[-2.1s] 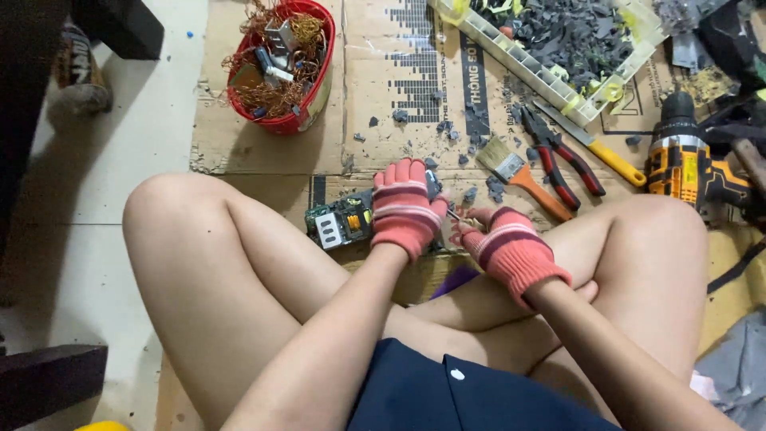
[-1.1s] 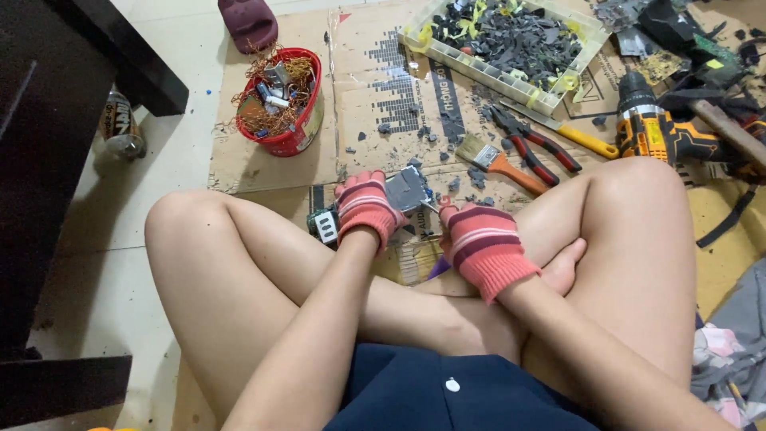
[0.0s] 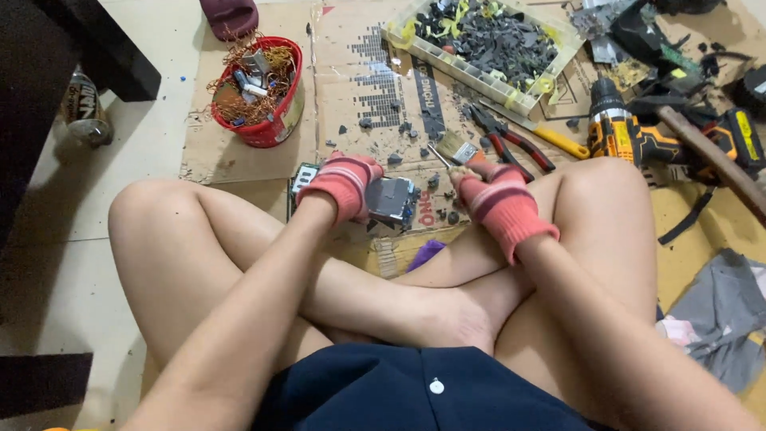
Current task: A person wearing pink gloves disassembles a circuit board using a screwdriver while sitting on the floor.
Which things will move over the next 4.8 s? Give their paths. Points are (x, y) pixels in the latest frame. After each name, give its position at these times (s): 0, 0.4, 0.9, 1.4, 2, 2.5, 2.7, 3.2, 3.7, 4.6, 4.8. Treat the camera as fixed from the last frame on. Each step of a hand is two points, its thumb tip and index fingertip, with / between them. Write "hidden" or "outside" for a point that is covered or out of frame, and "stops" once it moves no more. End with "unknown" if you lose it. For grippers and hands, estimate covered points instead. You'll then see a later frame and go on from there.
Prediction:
gray-coated circuit board: (369, 194) (350, 192) (361, 194) (364, 198) (363, 199) (361, 200) (362, 200) (364, 200) (366, 200) (363, 193) (360, 194)
screwdriver with beige handle: (457, 174) (458, 163) (414, 185) (411, 187) (403, 190) (402, 191) (401, 190) (401, 190) (399, 189) (408, 186) (412, 185)
left hand: (364, 218)/(383, 173) (342, 219)/(334, 167) (374, 219)/(359, 171) (381, 235)/(361, 171) (379, 235)/(360, 172) (375, 231)/(358, 166) (376, 232)/(356, 165) (376, 231)/(356, 163) (373, 232)/(356, 164) (389, 218)/(345, 165) (353, 181)/(308, 192)
right hand: (452, 185)/(454, 167) (448, 186)/(455, 163) (402, 191)/(403, 191) (395, 190)/(401, 199) (388, 188)/(412, 199) (391, 190)/(403, 201) (389, 189)/(402, 203) (386, 185)/(399, 200) (383, 185)/(390, 196) (393, 186)/(403, 180) (395, 192)/(401, 180)

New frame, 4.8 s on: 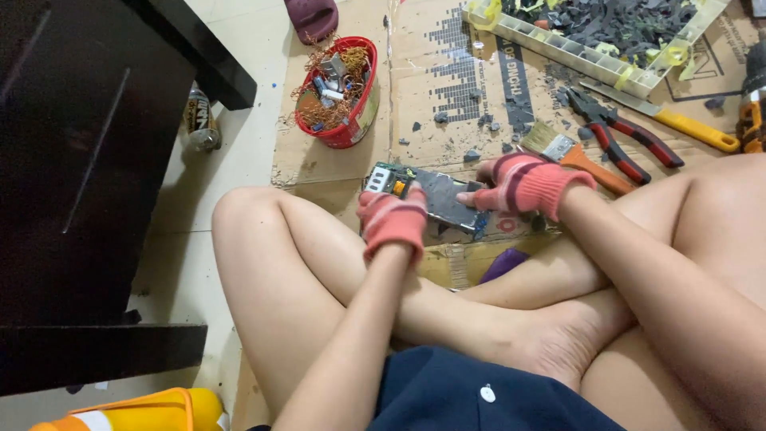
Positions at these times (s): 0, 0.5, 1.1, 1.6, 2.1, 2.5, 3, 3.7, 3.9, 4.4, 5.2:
gray-coated circuit board: (429, 199) (427, 198) (428, 199) (442, 170) (503, 185) (459, 185) (451, 172) (437, 170) (443, 163) (448, 161) (445, 176)
screwdriver with beige handle: (488, 186) (550, 189) (550, 189) (550, 189) (550, 189) (550, 189) (550, 189) (550, 189) (550, 189) (552, 179) (472, 220)
red and black pliers: (608, 128) (600, 111) (619, 115) (556, 92) (625, 58) (529, 140) (492, 221) (532, 134) (544, 137) (554, 140) (554, 140)
left hand: (422, 185)/(376, 196) (417, 161)/(383, 179) (420, 165)/(403, 184) (475, 163)/(430, 130) (509, 181)/(481, 110) (436, 221)/(412, 185) (412, 178)/(404, 175) (408, 163)/(399, 165) (406, 162)/(400, 163) (410, 158)/(401, 157) (429, 186)/(411, 175)
right hand: (465, 199)/(473, 183) (566, 139)/(580, 145) (597, 136)/(608, 141) (563, 96)/(559, 110) (601, 73)/(594, 79) (515, 160)/(530, 158) (501, 229)/(515, 233) (528, 182)/(543, 174) (540, 179)/(551, 172) (524, 187)/(538, 173) (466, 222)/(471, 219)

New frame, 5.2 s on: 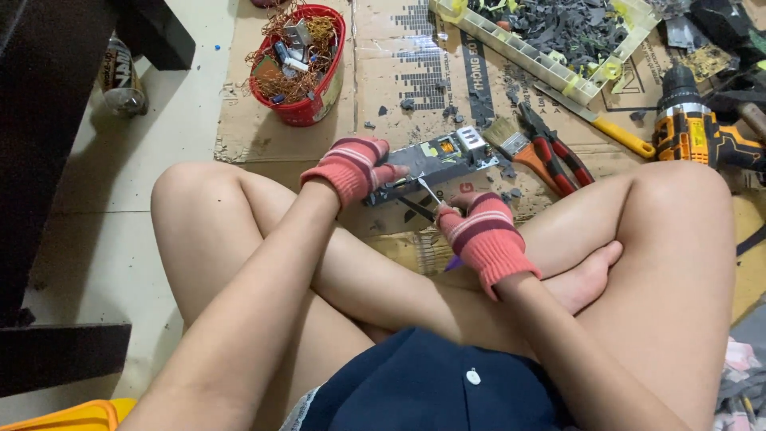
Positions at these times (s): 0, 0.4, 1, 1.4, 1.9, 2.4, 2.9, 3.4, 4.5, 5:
gray-coated circuit board: (421, 163) (423, 149) (414, 134) (414, 135) (410, 133) stops
screwdriver with beige handle: (444, 208) (448, 196) (461, 162) (457, 169) (446, 169) (435, 137) (444, 155) (439, 173) (449, 180) (424, 196)
left hand: (407, 172)/(385, 159) (407, 197)/(385, 158) (414, 182)/(380, 150) (412, 188)/(379, 153) (406, 191)/(375, 156) (407, 182)/(376, 147) (404, 184)/(373, 150) (399, 190)/(365, 157) (400, 190)/(361, 163) (409, 187)/(367, 159)
right hand: (444, 209)/(444, 207) (443, 198)/(446, 194) (456, 164)/(454, 152) (451, 169)/(447, 157) (433, 168)/(437, 162) (428, 140)/(438, 144) (430, 162)/(431, 156) (434, 179)/(424, 166) (447, 190)/(441, 171) (416, 195)/(418, 187)

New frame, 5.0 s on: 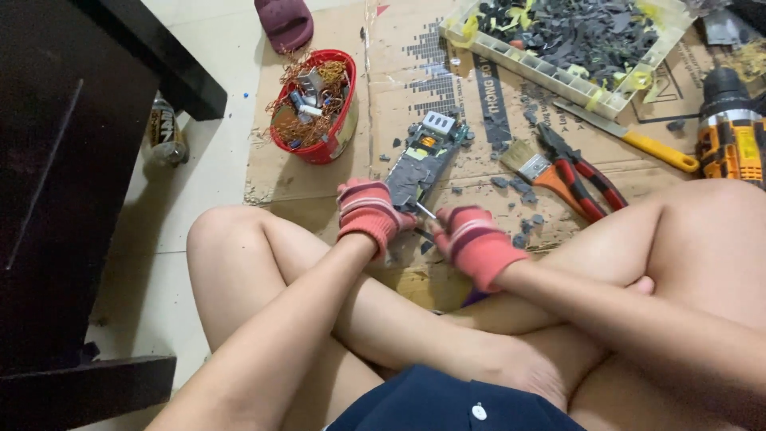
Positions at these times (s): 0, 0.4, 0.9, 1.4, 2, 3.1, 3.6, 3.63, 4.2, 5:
screwdriver with beige handle: (440, 225) (432, 223) (449, 217) (453, 213) (455, 211) (451, 211) (449, 209) (449, 208) hidden hidden
left hand: (423, 219)/(382, 192) (421, 221)/(381, 193) (436, 213)/(407, 178) (414, 206)/(391, 184) (416, 195)/(400, 180) (417, 193)/(403, 190) (394, 162)/(389, 166) (390, 160)/(387, 160) (417, 180)/(418, 180) (430, 208)/(433, 208)
right hand: (429, 228)/(433, 217) (427, 222)/(428, 223) (441, 205)/(439, 216) (447, 201)/(445, 209) (447, 203)/(444, 210) (439, 208)/(444, 205) (437, 210)/(442, 204) (436, 211)/(442, 204) (406, 217)/(415, 188) (432, 204)/(437, 194)

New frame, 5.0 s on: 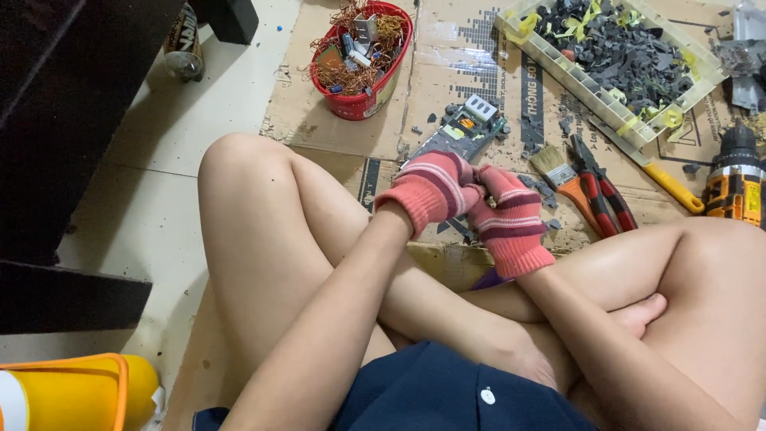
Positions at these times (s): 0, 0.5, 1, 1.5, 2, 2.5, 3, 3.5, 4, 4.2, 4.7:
left hand: (473, 186)/(470, 188) (479, 191)/(493, 175) (485, 192)/(489, 177) (481, 189)/(486, 171) (476, 196)/(489, 179) (488, 202)/(498, 188) (502, 217)/(507, 208) (492, 197)/(489, 190) (454, 192)/(440, 175) (443, 189)/(420, 167) (458, 195)/(407, 163)
right hand: (465, 186)/(471, 178) (467, 196)/(474, 193) (466, 188)/(470, 183) (475, 194)/(493, 164) (465, 202)/(487, 171) (491, 213)/(494, 176) (500, 222)/(507, 201) (563, 179)/(560, 170) (577, 184)/(569, 178) (499, 199)/(508, 186) (488, 214)/(490, 189)

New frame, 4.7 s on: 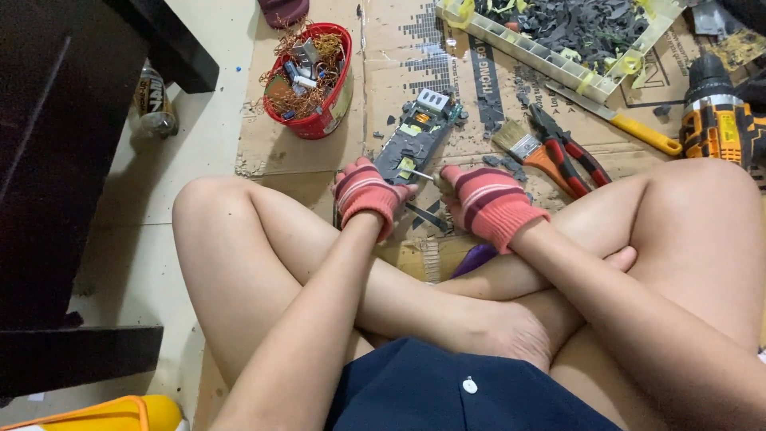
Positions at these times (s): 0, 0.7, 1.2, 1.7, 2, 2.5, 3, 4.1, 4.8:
screwdriver with beige handle: (449, 186) (435, 166) (433, 178) (431, 182) (427, 174) (432, 182) (431, 179) (415, 148) (427, 172)
left hand: (419, 190)/(368, 169) (413, 189)/(372, 164) (410, 192)/(374, 165) (410, 190)/(374, 164) (414, 186)/(376, 161) (412, 189)/(373, 164) (404, 174)/(378, 168) (406, 178)/(373, 165) (402, 185)/(371, 169)
right hand: (448, 203)/(447, 178) (448, 180)/(440, 167) (440, 201)/(436, 183) (422, 205)/(427, 185) (431, 196)/(427, 181) (426, 197)/(433, 176) (420, 187)/(434, 179) (429, 165)/(438, 166) (424, 179)/(418, 169)

